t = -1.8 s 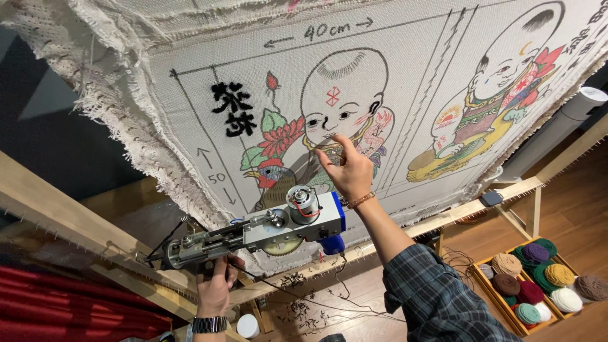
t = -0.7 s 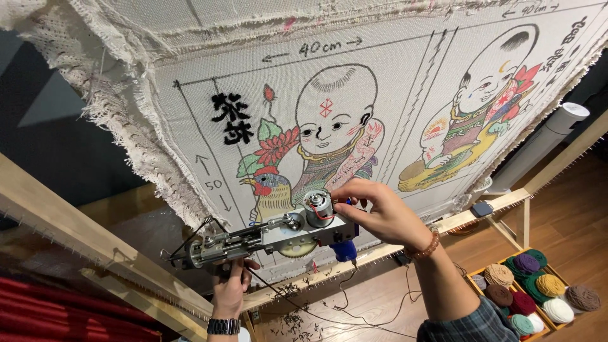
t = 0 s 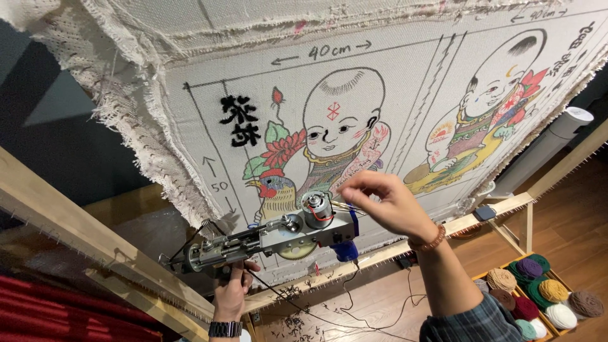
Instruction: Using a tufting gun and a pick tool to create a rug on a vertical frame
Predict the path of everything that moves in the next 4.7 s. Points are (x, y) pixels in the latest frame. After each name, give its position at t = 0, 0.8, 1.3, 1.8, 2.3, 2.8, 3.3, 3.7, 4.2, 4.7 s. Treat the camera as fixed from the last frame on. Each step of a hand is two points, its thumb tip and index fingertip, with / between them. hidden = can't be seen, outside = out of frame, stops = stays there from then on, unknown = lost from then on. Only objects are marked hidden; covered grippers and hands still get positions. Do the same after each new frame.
silver and blue tufting gun: (279, 235) (306, 226) (386, 231) (421, 225) (431, 214) (425, 213) (416, 209) (415, 207) (407, 202) (389, 192)
thin brass tweezer-like pick tool: (348, 206) (374, 205) (470, 236) (519, 259) (522, 253) (510, 258) (498, 251) (494, 247) (484, 241) (453, 234)
left hand: (236, 258)/(253, 271) (260, 248)/(272, 253) (321, 233)/(326, 227) (364, 215)/(363, 208) (378, 201)/(377, 202) (376, 202)/(373, 199) (374, 199)/(371, 198) (373, 197)/(370, 196) (369, 193)/(367, 191) (356, 183)/(354, 182)
right hand: (344, 195)/(338, 195) (356, 263)/(348, 238) (414, 271)/(414, 272) (444, 275)/(457, 255) (455, 280)/(478, 299) (440, 262)/(449, 245) (439, 261)/(450, 236) (435, 254)/(443, 232) (435, 253)/(445, 227) (414, 249)/(423, 223)

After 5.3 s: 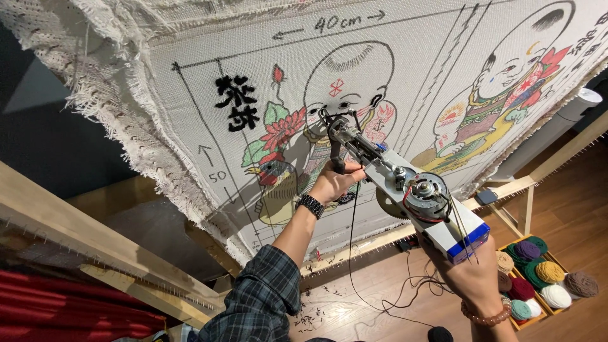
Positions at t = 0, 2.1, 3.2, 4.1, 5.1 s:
silver and blue tufting gun: (397, 182) (388, 174) (393, 180) (393, 174) (470, 204)
thin brass tweezer-like pick tool: (460, 234) (439, 231) (444, 235) (461, 231) (576, 254)
left hand: (365, 173)/(364, 168) (357, 157)/(357, 156) (361, 166)/(364, 168) (363, 166)/(360, 162) (398, 187)/(398, 192)
right hand: (421, 241)/(430, 218) (443, 229)/(430, 199) (429, 233)/(424, 197) (409, 232)/(418, 212) (499, 277)/(477, 258)

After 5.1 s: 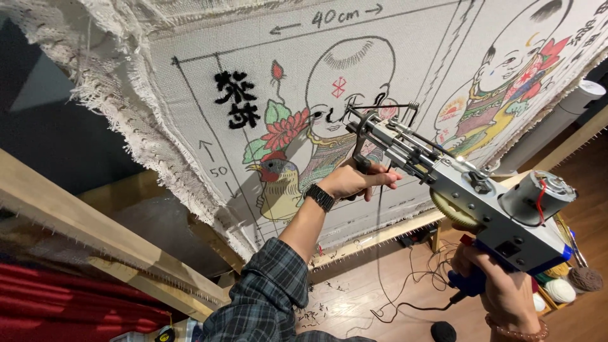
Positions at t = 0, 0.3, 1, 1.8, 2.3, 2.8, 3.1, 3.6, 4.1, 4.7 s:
silver and blue tufting gun: (465, 195) (441, 194) (292, 208) (262, 232) (266, 232) (262, 236) (259, 236) stops
thin brass tweezer-like pick tool: (570, 242) (543, 230) (359, 188) (328, 233) (335, 228) (331, 229) (328, 231) (326, 229) stops
left hand: (393, 178)/(394, 184) (375, 191)/(383, 194) (252, 229)/(265, 233) (231, 237)/(239, 244) (247, 249)/(238, 247) (245, 257)/(240, 264) (236, 254)/(239, 262) (237, 255)/(236, 262) (229, 247)/(227, 266) (221, 245)/(230, 266)
right hand: (496, 268)/(474, 250) (478, 270)/(468, 257) (360, 152)/(354, 125) (323, 143)/(326, 119) (325, 141)/(327, 124) (331, 129)/(331, 124) (331, 124)/(330, 123) (337, 134)/(336, 131) (327, 126)/(328, 123) (327, 125)/(330, 125)

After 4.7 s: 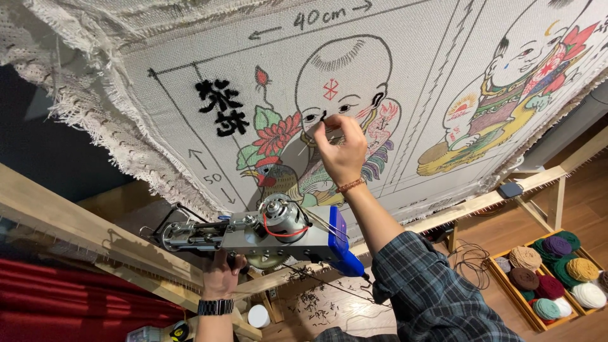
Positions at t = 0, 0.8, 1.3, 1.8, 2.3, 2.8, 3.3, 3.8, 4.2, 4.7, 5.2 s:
silver and blue tufting gun: (257, 234) (257, 236) (259, 236) (261, 238) (271, 235) (268, 239) (270, 236) (278, 232) (279, 219) (259, 223) (247, 224)
thin brass tweezer-like pick tool: (326, 225) (327, 230) (327, 229) (331, 228) (339, 220) (336, 224) (338, 220) (338, 216) (353, 153) (360, 134) (346, 133)
left hand: (220, 246)/(229, 266) (233, 257)/(231, 255) (231, 253)/(235, 257) (229, 250)/(226, 271) (235, 255)/(245, 261) (230, 260)/(241, 261) (243, 280)/(243, 267) (231, 248)/(243, 268) (229, 243)/(247, 253) (218, 250)/(238, 264) (214, 251)/(231, 256)
right hand: (321, 124)/(323, 124) (318, 141)/(321, 128) (320, 146)/(324, 134) (331, 152)/(330, 149) (328, 136)/(327, 133) (329, 130)/(332, 132) (330, 129)/(328, 126) (343, 232)/(328, 213) (367, 164)/(359, 155) (347, 137)/(349, 128) (335, 134)/(337, 125)

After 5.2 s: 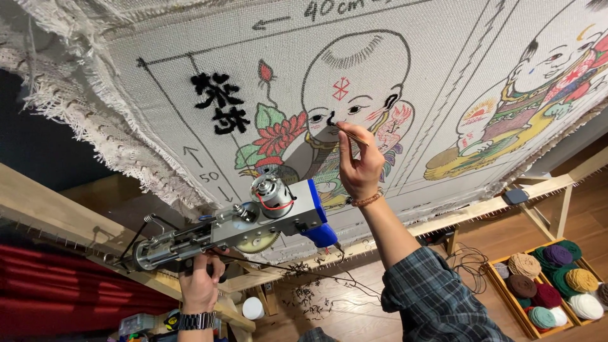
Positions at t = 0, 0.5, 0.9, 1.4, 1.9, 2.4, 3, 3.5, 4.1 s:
thin brass tweezer-like pick tool: (353, 136) (359, 137) (355, 137) (350, 136) (357, 139) (356, 138) (352, 137) (371, 143) (351, 134)
right hand: (341, 136)/(345, 126) (345, 134)/(349, 127) (342, 136)/(346, 129) (340, 134)/(343, 128) (344, 136)/(348, 130) (345, 136)/(347, 129) (340, 135)/(344, 128) (358, 138)/(361, 134) (340, 132)/(343, 126)

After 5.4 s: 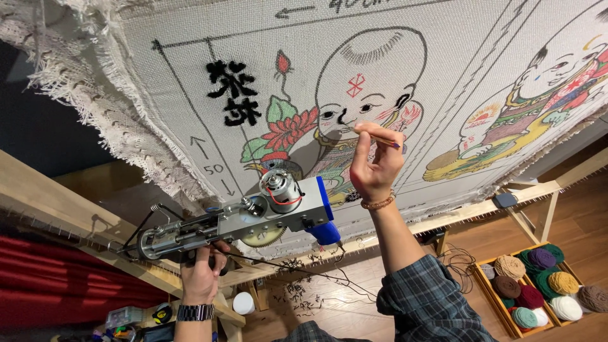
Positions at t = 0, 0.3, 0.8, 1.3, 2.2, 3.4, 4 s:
silver and blue tufting gun: (250, 216) (250, 217) (249, 217) (250, 219) (250, 222) (255, 225) (258, 228)
thin brass tweezer-like pick tool: (379, 139) (367, 134) (374, 142) (353, 151) (355, 146) (356, 161) (388, 133)
left hand: (204, 241)/(215, 253) (203, 241)/(215, 253) (201, 243)/(214, 254) (202, 243)/(222, 258) (204, 245)/(222, 260) (210, 244)/(225, 257) (212, 243)/(233, 260)
right hand: (363, 134)/(365, 131) (355, 131)/(356, 124) (360, 142)/(356, 143) (337, 146)/(343, 149) (341, 141)/(347, 155) (343, 150)/(346, 159) (389, 135)/(372, 134)

